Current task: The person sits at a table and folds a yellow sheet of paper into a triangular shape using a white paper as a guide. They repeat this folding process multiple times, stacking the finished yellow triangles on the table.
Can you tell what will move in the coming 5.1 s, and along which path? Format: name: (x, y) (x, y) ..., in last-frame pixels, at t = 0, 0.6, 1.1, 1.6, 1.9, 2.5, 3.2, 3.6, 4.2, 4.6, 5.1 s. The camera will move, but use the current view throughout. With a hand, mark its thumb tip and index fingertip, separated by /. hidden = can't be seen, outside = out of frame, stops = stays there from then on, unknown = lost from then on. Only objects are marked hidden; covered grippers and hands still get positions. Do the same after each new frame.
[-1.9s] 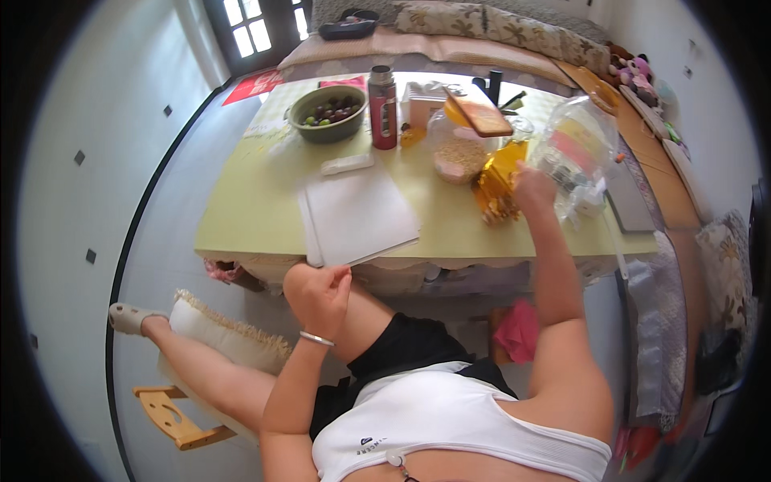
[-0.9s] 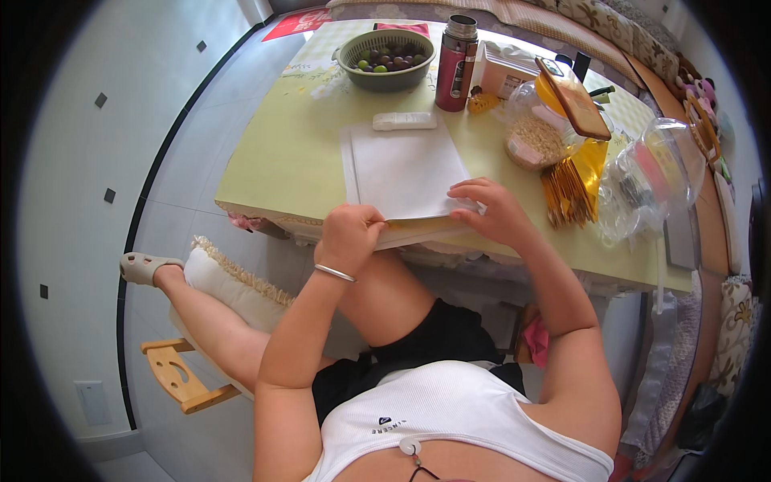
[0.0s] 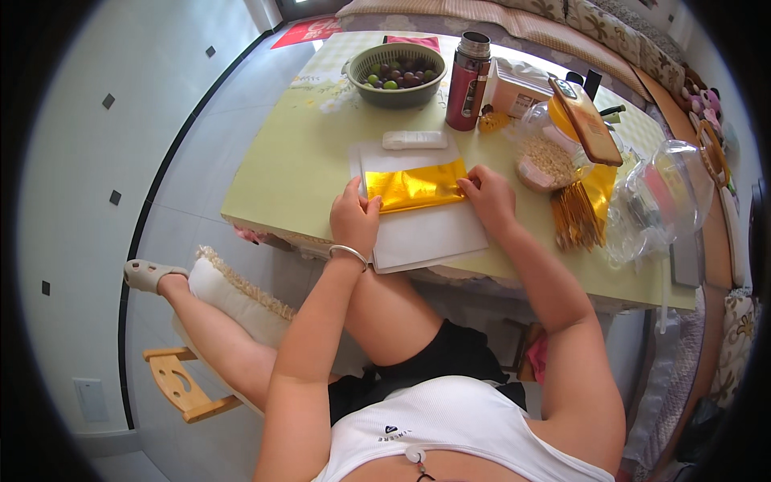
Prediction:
left hand: (376, 201)/(360, 182) (376, 199)/(369, 187) (404, 216)/(418, 196) (417, 249)/(416, 196) (393, 248)/(386, 204) (377, 200)/(366, 179) (367, 189)/(368, 193) (376, 207)/(367, 211) (383, 209)/(388, 195) (391, 213)/(416, 201) (450, 248)/(423, 194)
right hand: (460, 181)/(468, 182) (457, 177)/(471, 178) (457, 179)/(470, 172) (427, 236)/(437, 187) (456, 224)/(466, 185) (447, 188)/(464, 156) (465, 168)/(464, 175) (469, 187)/(471, 192) (472, 190)/(476, 191) (424, 234)/(428, 192) (438, 236)/(442, 190)

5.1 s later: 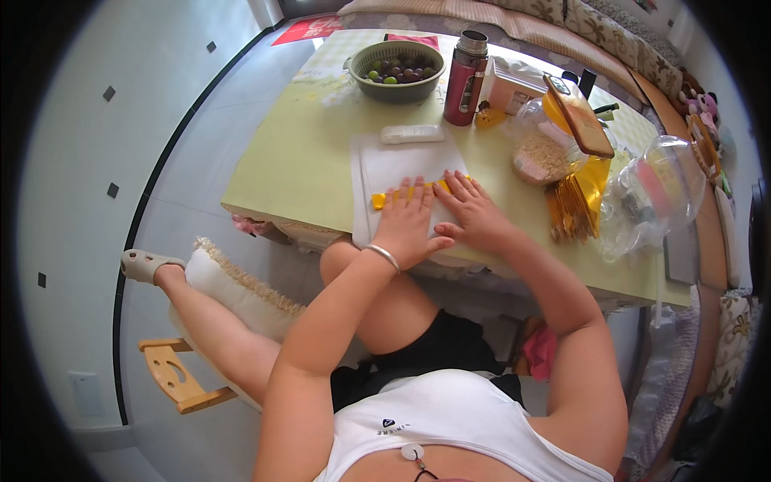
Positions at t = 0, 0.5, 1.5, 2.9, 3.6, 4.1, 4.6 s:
gold foil paper sheet with white back: (420, 192) (413, 206) (419, 194) (422, 210) (413, 205) stops
left hand: (448, 239)/(421, 185) (413, 230)/(378, 193) (416, 209)/(433, 191) (393, 229)/(391, 224) (433, 249)/(420, 208) (437, 259)/(418, 211) (423, 277)/(394, 215)
right hand: (436, 227)/(441, 182) (440, 243)/(453, 203) (454, 258)/(433, 231) (452, 202)/(449, 200) (441, 188)/(451, 185) (442, 186)/(451, 177) (432, 246)/(439, 193)

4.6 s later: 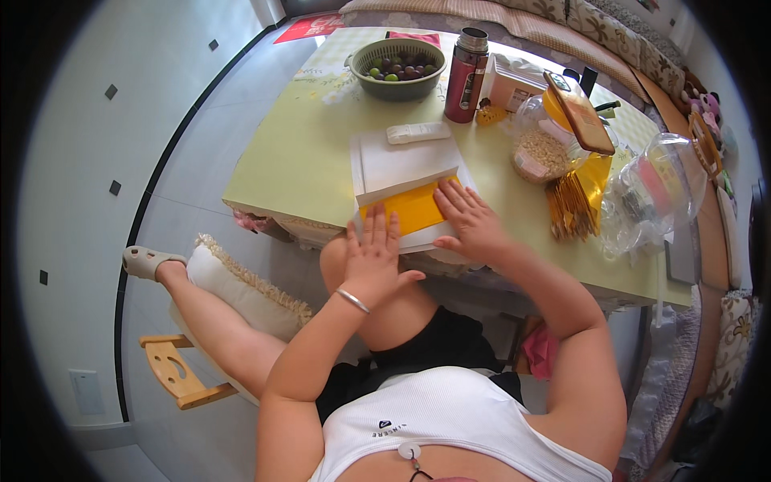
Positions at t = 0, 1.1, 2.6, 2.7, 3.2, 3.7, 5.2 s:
gold foil paper sheet with white back: (411, 204) (414, 208) (414, 202) (414, 202) (411, 205) (422, 219) (421, 205)
left hand: (422, 273)/(392, 212) (406, 240)/(404, 207) (419, 220)/(412, 227) (419, 220)/(412, 227) (394, 233)/(389, 227) (391, 249)/(401, 236) (404, 225)/(409, 219)
right hand: (431, 242)/(438, 190) (448, 253)/(445, 230) (423, 261)/(429, 214) (424, 262)/(429, 214) (429, 272)/(410, 230) (450, 245)/(445, 232) (422, 223)/(418, 201)

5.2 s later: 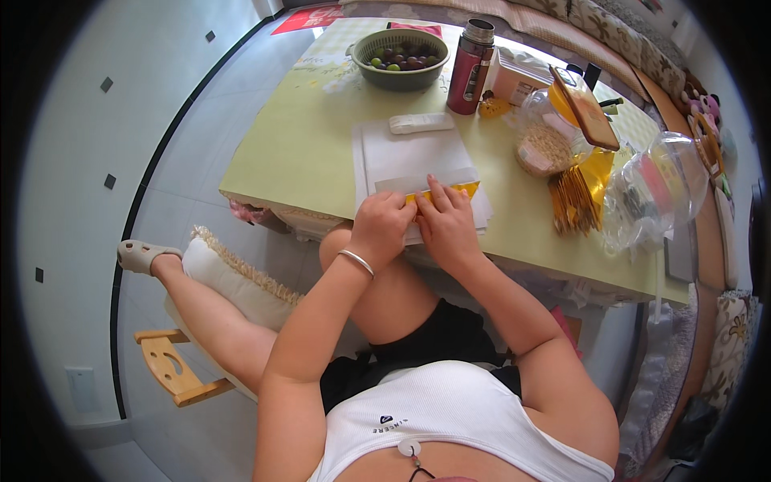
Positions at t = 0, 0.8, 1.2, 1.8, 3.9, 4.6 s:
gold foil paper sheet with white back: (424, 196) (433, 209) (430, 210) (432, 230) (375, 266) (529, 212)
left hand: (407, 217)/(412, 211) (414, 211)/(416, 184) (424, 245)/(430, 203) (408, 251)/(405, 220) (329, 291)/(328, 290) (473, 270)/(473, 256)
right hand: (425, 215)/(421, 193) (452, 201)/(435, 180) (445, 216)/(441, 181) (455, 247)/(450, 205) (438, 266)/(436, 271) (525, 236)/(521, 224)

